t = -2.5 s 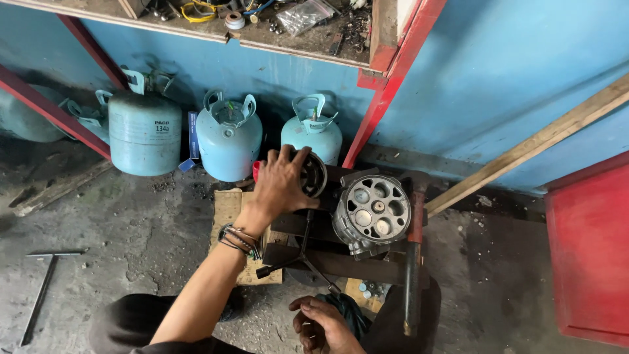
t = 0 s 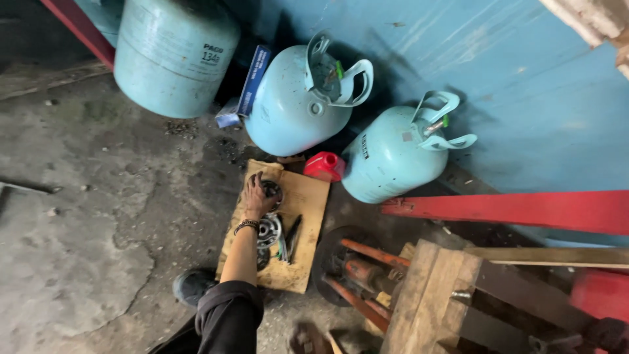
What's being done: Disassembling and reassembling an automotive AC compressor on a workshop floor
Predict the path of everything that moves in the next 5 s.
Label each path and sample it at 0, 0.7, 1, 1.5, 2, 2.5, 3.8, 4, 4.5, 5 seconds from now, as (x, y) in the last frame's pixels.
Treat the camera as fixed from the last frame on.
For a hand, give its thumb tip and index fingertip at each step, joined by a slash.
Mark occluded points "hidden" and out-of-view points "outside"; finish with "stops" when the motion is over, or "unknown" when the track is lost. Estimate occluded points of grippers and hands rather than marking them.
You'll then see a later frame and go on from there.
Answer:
round dark valve plate: (269, 194) (281, 207) stops
left hand: (279, 195)/(260, 171) (266, 211)/(258, 199) (266, 209)/(251, 206) (338, 195)/(333, 172) outside outside outside outside outside outside
right hand: (302, 321)/(301, 333) (280, 253)/(296, 235) (280, 312)/(294, 284) outside outside outside outside outside outside outside

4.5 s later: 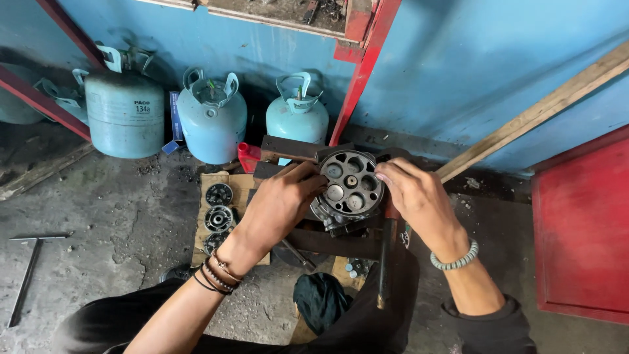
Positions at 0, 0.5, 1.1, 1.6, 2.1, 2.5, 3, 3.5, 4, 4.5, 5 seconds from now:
left hand: (320, 190)/(324, 188) (317, 189)/(324, 193) (318, 190)/(324, 187) (317, 186)/(322, 182) (344, 214)/(337, 176) (347, 238)/(317, 155) (342, 234)/(316, 162) (342, 236)/(316, 164) (341, 240)/(316, 167) (337, 237)/(323, 163) (341, 243)/(327, 160)
right hand: (382, 174)/(374, 174) (386, 179)/(379, 183) (382, 185)/(378, 174) (381, 179)/(377, 174) (369, 188)/(364, 175) (361, 196)/(358, 173) (355, 199)/(339, 176) (358, 196)/(342, 176) (321, 228)/(363, 133) (318, 207)/(354, 149) (334, 212)/(369, 161)

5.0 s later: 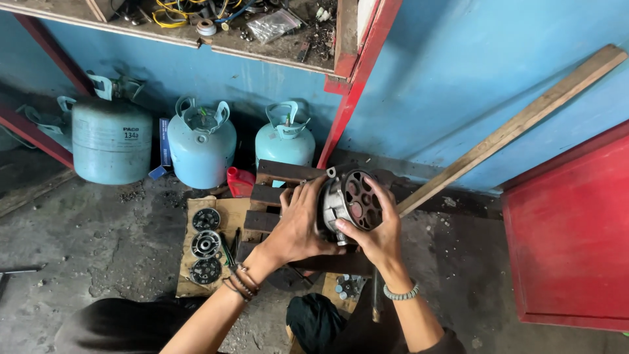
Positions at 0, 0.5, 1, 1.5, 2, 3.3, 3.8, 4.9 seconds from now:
silver AC compressor body: (346, 205) (343, 205) (345, 197) (358, 200) (371, 196) (334, 205) (328, 208) (337, 210)
thin black O-ring: hidden hidden hidden hidden (314, 219) (163, 184) (188, 232) hidden
left hand: (340, 252)/(326, 176) (343, 244)/(331, 186) (345, 230)/(325, 175) (301, 236)/(313, 189) (299, 207)/(296, 204) (151, 191)/(154, 190) (186, 227)/(187, 226) (225, 258)/(220, 256)
right hand: (333, 223)/(364, 176) (348, 224)/(381, 180) (360, 214)/(388, 173) (366, 206)/(389, 172) (383, 206)/(406, 173) (324, 226)/(345, 177) (325, 232)/(342, 182) (337, 241)/(353, 187)

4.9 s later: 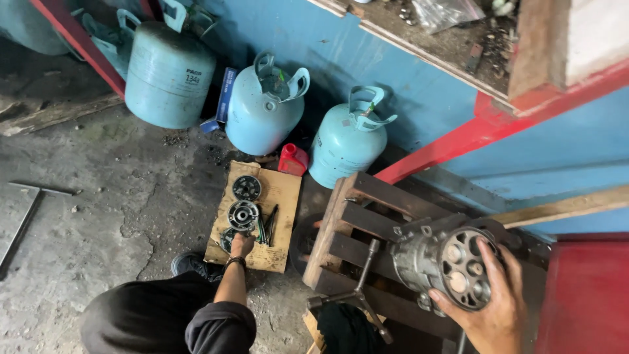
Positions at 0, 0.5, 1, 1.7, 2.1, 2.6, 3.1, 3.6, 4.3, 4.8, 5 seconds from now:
silver AC compressor body: (447, 264) (457, 268) (459, 262) (465, 261) (468, 266) (462, 261) (481, 261) (482, 264) (481, 258) stops
left hand: (255, 236)/(250, 232) (222, 186)/(219, 176) (382, 232)/(387, 216) (431, 273)/(436, 219) (471, 266)/(455, 220) (473, 259)/(419, 219) (472, 304)/(451, 211) (486, 310)/(438, 224) (490, 318)/(442, 223) (490, 320)/(435, 222) (488, 321)/(434, 223)
right hand: (436, 298)/(481, 245) (446, 310)/(517, 251) (512, 322)/(544, 291) (449, 305)/(522, 260) (440, 302)/(513, 249) (442, 289)/(509, 243) (468, 286)/(529, 246) (471, 291)/(525, 251) (474, 305)/(528, 236) (470, 304)/(524, 231) (467, 307)/(522, 233)

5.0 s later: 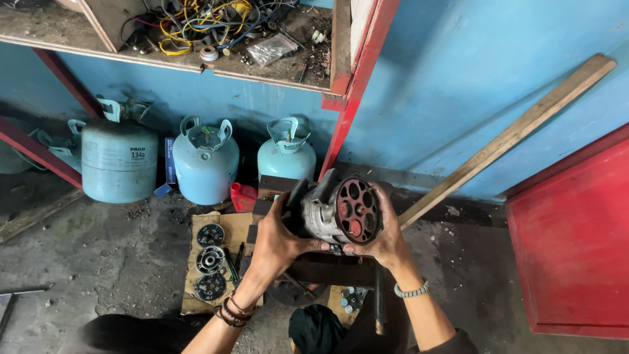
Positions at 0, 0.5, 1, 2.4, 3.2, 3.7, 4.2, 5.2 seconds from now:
silver AC compressor body: (340, 211) (339, 212) (340, 208) (347, 214) (353, 217) (355, 217) (328, 218) (317, 219)
thin black O-ring: hidden hidden hidden hidden (390, 217) (420, 210) (320, 232) (199, 246)
left hand: (334, 248)/(295, 194) (332, 248)/(292, 196) (334, 243)/(293, 187) (346, 230)/(325, 182) (346, 233)/(326, 196) (343, 229)/(327, 192) (263, 228)/(305, 216) (192, 244)/(195, 242)
right hand: (339, 251)/(367, 184) (340, 254)/(366, 183) (341, 249)/(363, 183) (348, 257)/(370, 196) (391, 216)/(386, 206) (426, 201)/(421, 187) (331, 212)/(326, 194) (329, 213)/(334, 193)

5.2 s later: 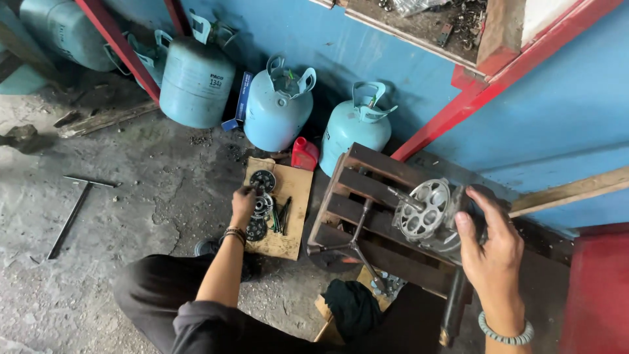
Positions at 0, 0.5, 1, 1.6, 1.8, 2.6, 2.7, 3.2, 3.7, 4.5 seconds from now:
silver AC compressor body: (437, 216) (438, 213) (441, 219) (478, 298) (476, 297) (458, 222) stops
thin black O-ring: (258, 195) (276, 204) (292, 196) (293, 185) (293, 185) (293, 185) hidden hidden hidden hidden
claw hammer with red and black handle: (460, 275) (460, 275) (460, 275) (460, 275) (460, 275) (460, 275) (460, 275) (480, 263) (488, 269) (563, 310)
left hand: (252, 192)/(254, 190) (268, 207)/(272, 205) (285, 195)/(286, 193) (288, 197)/(286, 196) (287, 200)/(284, 199) (330, 125)/(330, 115) (385, 167)/(387, 154) (460, 259)/(486, 183) (460, 254)/(467, 173) (454, 251)/(458, 172)
right hand: (460, 215)/(471, 193) (465, 220)/(475, 198) (472, 232)/(483, 208) (570, 286)/(539, 294) (570, 282)/(538, 291) (519, 256)/(547, 227) (509, 268)/(540, 241) (458, 277)/(481, 263) (473, 269)/(477, 268) (555, 334)/(527, 310)

